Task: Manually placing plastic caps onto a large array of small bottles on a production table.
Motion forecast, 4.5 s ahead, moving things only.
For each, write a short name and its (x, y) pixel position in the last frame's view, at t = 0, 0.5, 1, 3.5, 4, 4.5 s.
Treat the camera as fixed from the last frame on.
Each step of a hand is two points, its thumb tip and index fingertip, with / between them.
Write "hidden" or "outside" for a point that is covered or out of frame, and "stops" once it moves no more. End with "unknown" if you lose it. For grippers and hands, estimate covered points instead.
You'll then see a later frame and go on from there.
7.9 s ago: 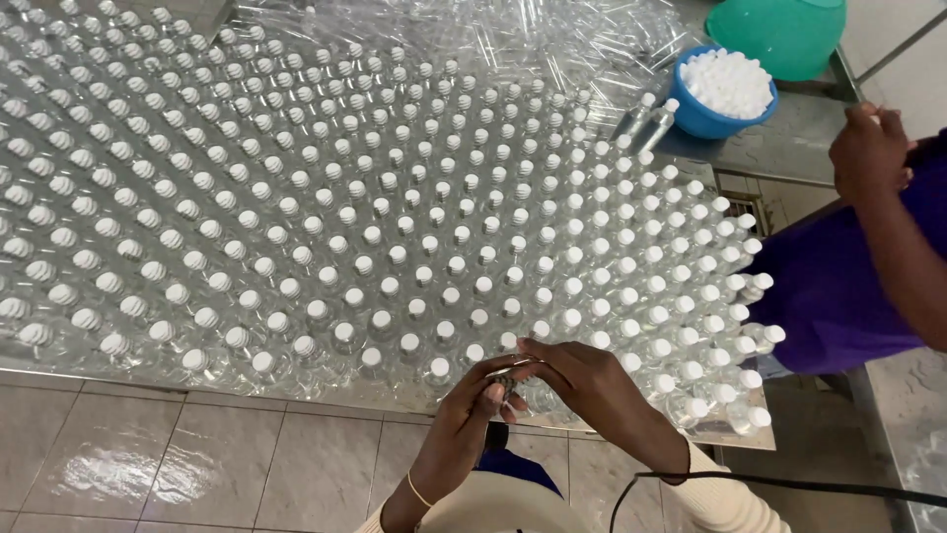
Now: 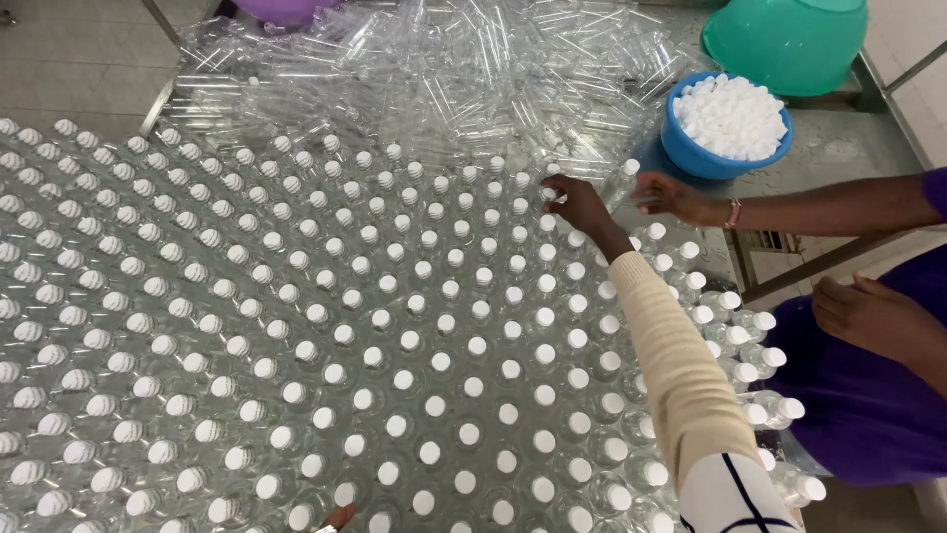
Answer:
right hand: (544, 208)/(541, 182) (549, 209)/(548, 178) (576, 417)/(559, 385) (560, 204)/(551, 192) (554, 218)/(546, 197) (555, 231)/(546, 202)

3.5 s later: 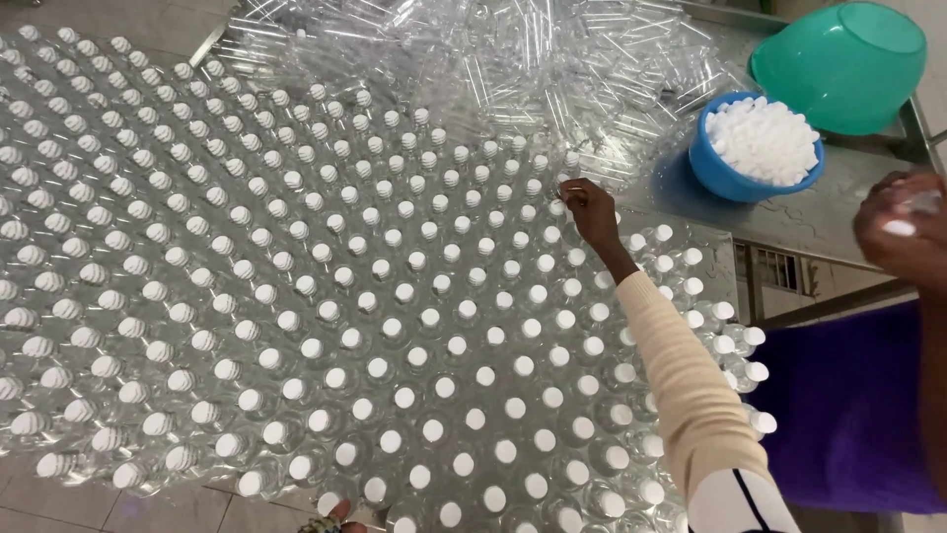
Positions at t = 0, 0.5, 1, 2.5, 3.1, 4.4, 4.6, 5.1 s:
stack of printed plastic cap seals: hidden hidden (353, 521) (380, 506) (369, 509) outside outside outside
clear plastic cap seal: hidden hidden hidden (557, 212) (545, 234) hidden hidden hidden
right hand: (568, 193)/(561, 180) (559, 205)/(555, 183) (558, 217)/(554, 188) (561, 220)/(550, 206) (541, 238)/(550, 231) (385, 510)/(369, 485) (384, 520)/(378, 493) (476, 374)/(467, 364)

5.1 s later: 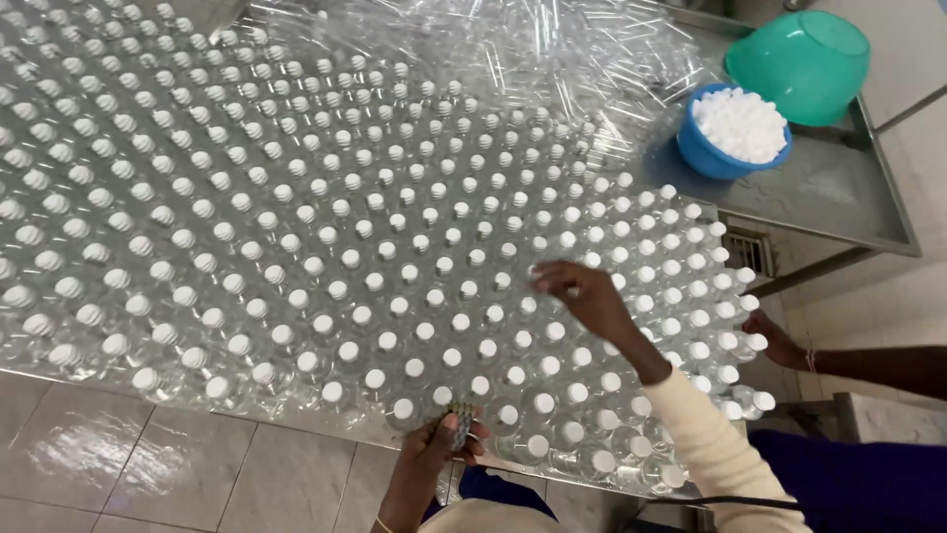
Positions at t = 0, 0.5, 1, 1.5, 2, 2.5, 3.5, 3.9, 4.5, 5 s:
stack of printed plastic cap seals: (462, 425) (449, 422) (456, 416) (475, 401) (463, 404) (430, 411) (541, 440) (574, 459) (505, 510) (483, 510)
clear plastic cap seal: (534, 277) (576, 197) (572, 212) hidden hidden hidden hidden hidden hidden hidden
clear plastic cap seal: hidden hidden hidden hidden hidden hidden hidden (596, 323) (562, 230) (560, 236)
left hand: (452, 418)/(479, 419) (441, 410)/(464, 405) (449, 405)/(472, 400) (466, 389)/(493, 386) (454, 394)/(480, 391) (420, 399)/(449, 395) (552, 439)/(554, 442) (579, 451)/(578, 435) (505, 503)/(520, 497) (481, 505)/(495, 500)
right hand: (544, 290)/(536, 281) (578, 200)/(570, 189) (568, 219)/(575, 195) (569, 225)/(556, 216) (558, 220)/(548, 211) (551, 269)/(538, 241) unknown

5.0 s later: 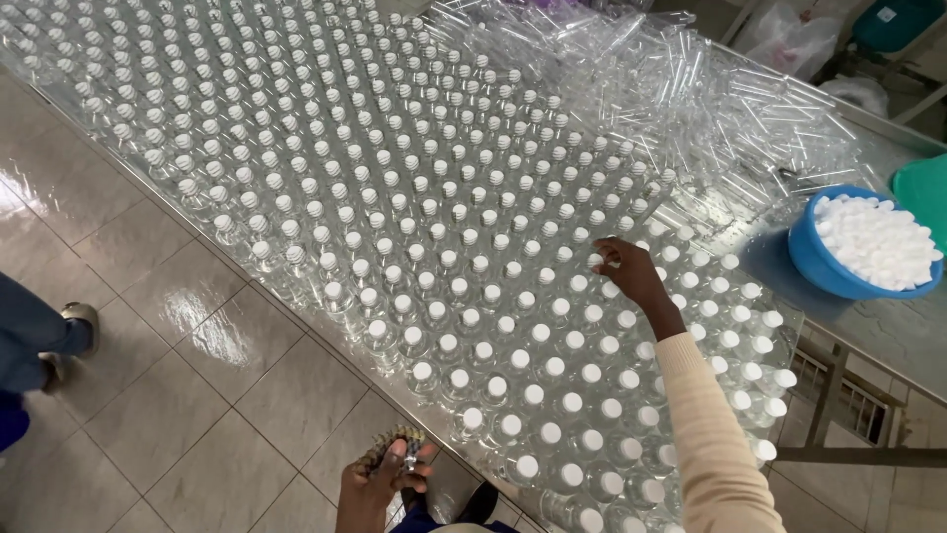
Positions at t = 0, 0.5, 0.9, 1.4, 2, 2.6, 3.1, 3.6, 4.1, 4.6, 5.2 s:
stack of printed plastic cap seals: (401, 450) (420, 431) (461, 420) (457, 422) (412, 427) (417, 428) (449, 411) (435, 424) (407, 430) (408, 428) (404, 422)
clear plastic cap seal: hidden hidden hidden (523, 345) (582, 276) (581, 283) hidden hidden hidden hidden hidden
clear plastic cap seal: hidden hidden hidden hidden hidden hidden hidden (487, 385) (557, 285) (562, 303) (566, 303)
left hand: (400, 442)/(417, 450) (422, 420)/(437, 417) (472, 413)/(492, 412) (462, 411)/(474, 421) (415, 421)/(426, 421) (420, 416)/(432, 416) (457, 407)/(472, 402) (448, 417)/(462, 410) (415, 424)/(430, 416) (413, 422)/(427, 414) (410, 415)/(424, 410)
right hand: (593, 269)/(593, 246) (575, 288)/(571, 263) (478, 418)/(476, 395) (531, 350)/(530, 334) (584, 274)/(581, 266) (580, 292)/(574, 268) (472, 409)/(465, 380) (489, 394)/(490, 377) (567, 287)/(560, 273) (565, 303)/(564, 292) (564, 313)/(565, 286)

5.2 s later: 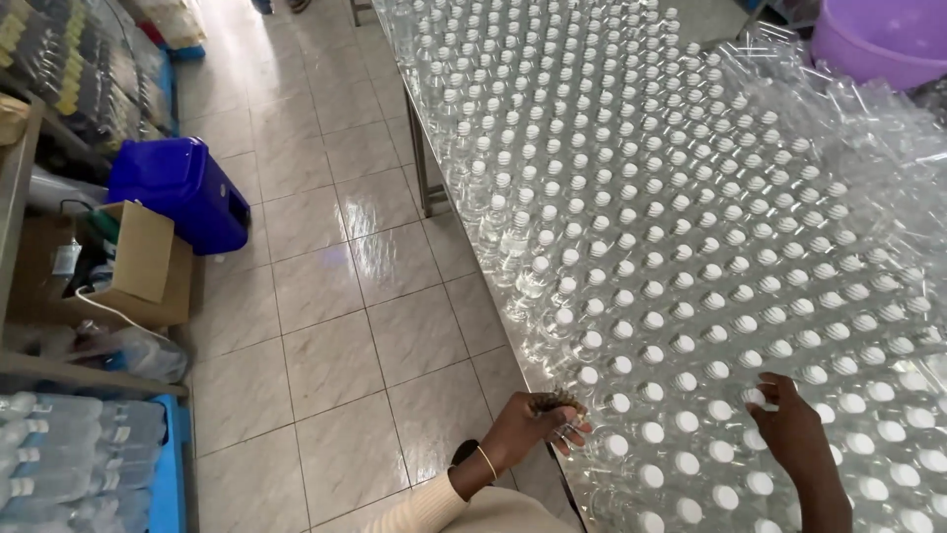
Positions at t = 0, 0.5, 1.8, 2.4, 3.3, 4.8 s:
stack of printed plastic cap seals: (562, 412) (598, 436) (553, 415) (559, 410) (589, 437) (572, 435)
clear plastic cap seal: hidden hidden (744, 393) (722, 408) hidden hidden
left hand: (574, 409)/(583, 413) (614, 443)/(620, 452) (571, 417)/(583, 422) (574, 415)/(585, 417) (601, 435)/(614, 447) (583, 433)/(590, 444)
right hand: (748, 406)/(762, 380) (615, 457)/(619, 424) (752, 400)/(752, 384) (720, 416)/(722, 412) (605, 446)/(609, 423) (696, 421)/(700, 413)

